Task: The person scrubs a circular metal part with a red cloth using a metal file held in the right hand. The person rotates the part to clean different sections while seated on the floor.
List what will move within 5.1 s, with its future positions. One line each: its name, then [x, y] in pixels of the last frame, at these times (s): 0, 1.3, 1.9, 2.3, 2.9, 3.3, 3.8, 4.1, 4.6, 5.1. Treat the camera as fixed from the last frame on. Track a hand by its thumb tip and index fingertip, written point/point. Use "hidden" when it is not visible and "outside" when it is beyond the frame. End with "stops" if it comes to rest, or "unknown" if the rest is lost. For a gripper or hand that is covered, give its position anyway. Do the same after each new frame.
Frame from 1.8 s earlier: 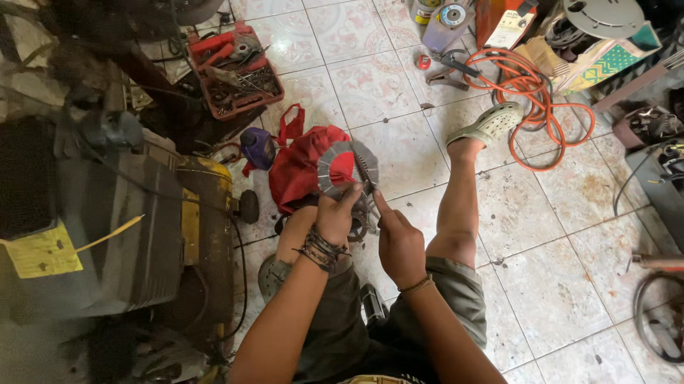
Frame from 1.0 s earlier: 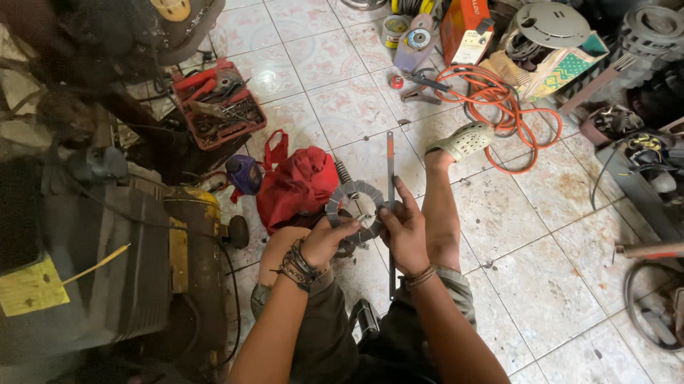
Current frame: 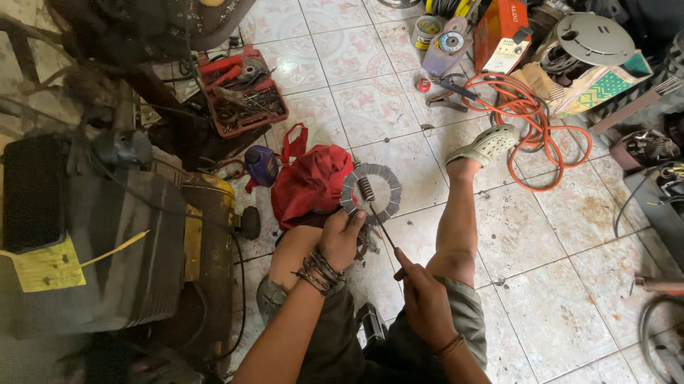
grey segmented clutch plate ring: [371, 193] [354, 190] [355, 186] [360, 195] [343, 192] [335, 192] [334, 193] [333, 195] [312, 188] [324, 196]
thin hacksaw blade (file): [391, 243] [385, 251] [428, 244] [403, 201] [383, 229] [379, 232] [379, 236] [374, 230] [374, 242] [389, 243]
left hand: [362, 212]/[344, 232] [345, 207]/[329, 229] [352, 206]/[340, 230] [372, 216]/[373, 215] [357, 212]/[359, 206] [351, 212]/[353, 206] [350, 211]/[352, 205] [348, 214]/[350, 209] [332, 205]/[333, 199] [340, 216]/[342, 209]
right hand: [408, 278]/[398, 250] [405, 285]/[392, 258] [425, 263]/[433, 234] [393, 204]/[414, 172] [396, 258]/[388, 231] [394, 263]/[383, 234] [397, 268]/[386, 240] [391, 262]/[378, 232] [395, 271]/[376, 242] [402, 270]/[393, 246]

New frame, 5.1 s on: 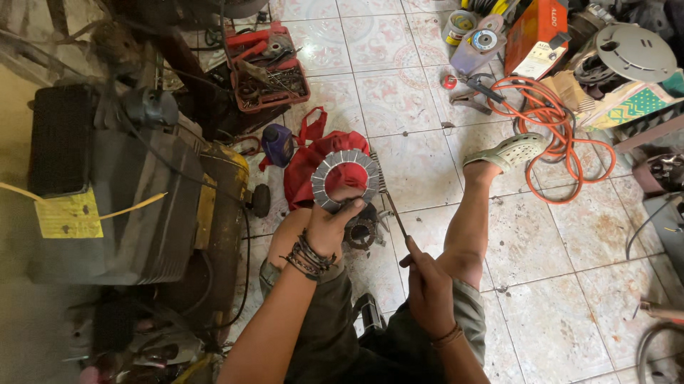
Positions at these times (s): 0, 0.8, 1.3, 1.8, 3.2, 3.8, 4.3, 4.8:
grey segmented clutch plate ring: [345, 181] [358, 187] [372, 197] [389, 190] [381, 186] [369, 178] [374, 182] [376, 184]
thin hacksaw blade (file): [405, 236] [408, 223] [426, 218] [414, 216] [400, 237] [412, 250] [408, 250] [407, 246]
left hand: [360, 203]/[361, 196] [369, 207]/[372, 203] [378, 222]/[380, 215] [385, 213]/[384, 224] [364, 205]/[363, 222] [364, 200]/[335, 216] [368, 205]/[339, 220] [370, 206]/[341, 221]
right hand: [415, 265]/[409, 239] [417, 248]/[411, 223] [426, 237]/[439, 202] [410, 208]/[403, 205] [410, 243]/[394, 248] [422, 258]/[408, 271] stops

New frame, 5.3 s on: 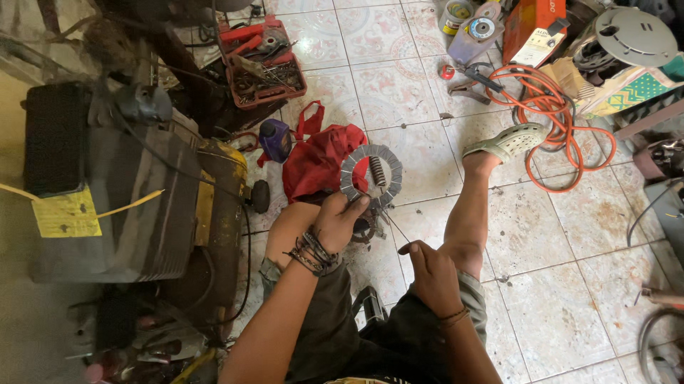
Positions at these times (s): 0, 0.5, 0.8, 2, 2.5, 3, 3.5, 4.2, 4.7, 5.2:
grey segmented clutch plate ring: [371, 175] [366, 173] [357, 165] [343, 159] [332, 158] [361, 168] [379, 183] [360, 168] [362, 169] [371, 175]
thin hacksaw blade (file): [403, 236] [407, 238] [415, 233] [375, 226] [373, 235] [402, 221] [400, 224] [385, 227] [385, 218] [384, 215]
left hand: [353, 196]/[357, 208] [354, 195]/[357, 210] [356, 193]/[362, 201] [351, 186]/[352, 181] [347, 184]/[327, 215] [360, 193]/[364, 196] [375, 195]/[374, 194] [360, 192]/[356, 207] [363, 192]/[350, 211] [370, 198]/[343, 218]
right hand: [417, 244]/[402, 250] [421, 246]/[406, 253] [422, 244]/[402, 253] [384, 229]/[366, 251] [372, 240]/[362, 265] [405, 233]/[384, 242] [407, 235]/[388, 245] [390, 238]/[377, 252] [392, 233]/[375, 245] [390, 229]/[390, 252]

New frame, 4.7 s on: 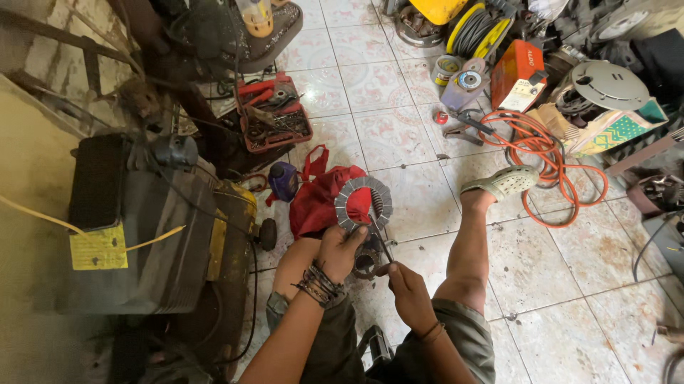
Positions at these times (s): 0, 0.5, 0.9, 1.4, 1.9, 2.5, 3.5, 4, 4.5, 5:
grey segmented clutch plate ring: [363, 205] [371, 211] [371, 213] [362, 208] [334, 200] [314, 209] [308, 201] [316, 203] stops
thin hacksaw blade (file): [386, 251] [384, 247] [393, 250] [401, 248] [375, 222] [358, 225] [360, 227] [355, 228] [348, 225] [349, 226]
left hand: [364, 225]/[353, 244] [371, 231]/[347, 251] [363, 237]/[366, 240] [355, 231]/[360, 234] [346, 227]/[351, 224] [329, 230]/[328, 215] [316, 221]/[322, 210] [327, 219]/[332, 207] [328, 218]/[331, 208] [327, 218]/[334, 212]
right hand: [392, 265]/[377, 277] [391, 260]/[392, 283] [401, 261]/[380, 266] [406, 261]/[387, 259] [362, 219]/[358, 222] [347, 219]/[339, 226] [368, 252]/[367, 225] [366, 256]/[359, 230] [362, 255]/[352, 225] [365, 258]/[353, 227]

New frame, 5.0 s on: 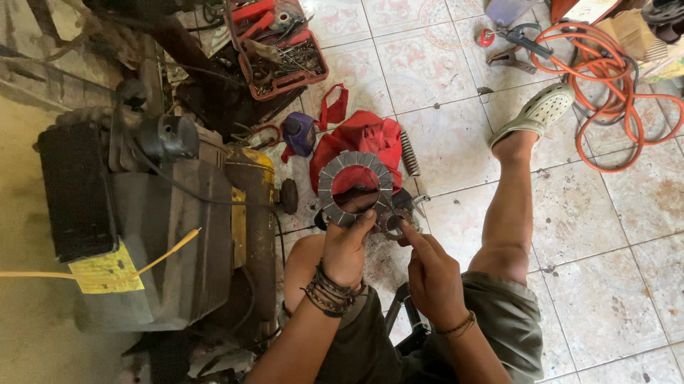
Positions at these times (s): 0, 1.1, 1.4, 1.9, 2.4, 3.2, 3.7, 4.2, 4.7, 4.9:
grey segmented clutch plate ring: [355, 188] [351, 183] [367, 179] [380, 183] [372, 184] [367, 181] [367, 178] [366, 178] [363, 174] [354, 170]
thin hacksaw blade (file): [399, 218] [407, 222] [427, 234] [427, 231] [415, 224] [413, 223] [413, 223] [412, 221] [410, 214] [407, 221]
left hand: [373, 212]/[379, 200] [363, 217]/[370, 202] [379, 206]/[386, 193] [391, 210]/[397, 199] [385, 211]/[389, 198] [384, 203]/[383, 194] [378, 200]/[375, 190] [378, 200]/[375, 187] [372, 200]/[369, 190] [365, 197]/[362, 187]
right hand: [420, 254]/[406, 221] [424, 261]/[411, 229] [441, 268]/[432, 233] [437, 271]/[430, 234] [430, 268]/[419, 227] [428, 259]/[414, 224] [430, 259]/[416, 224] [429, 257]/[414, 223] [429, 253]/[414, 217] [425, 259]/[410, 223]

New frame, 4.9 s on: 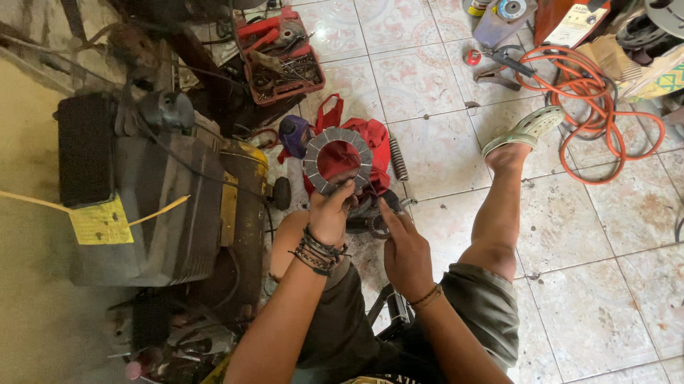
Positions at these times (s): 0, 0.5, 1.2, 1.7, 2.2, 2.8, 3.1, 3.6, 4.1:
right hand: [395, 236]/[380, 200] [396, 231]/[380, 196] [397, 238]/[382, 204] [394, 228]/[379, 193] [393, 225]/[376, 191] [395, 231]/[379, 193] [401, 239]/[386, 203] [406, 247]/[390, 213] [406, 243]/[389, 208]

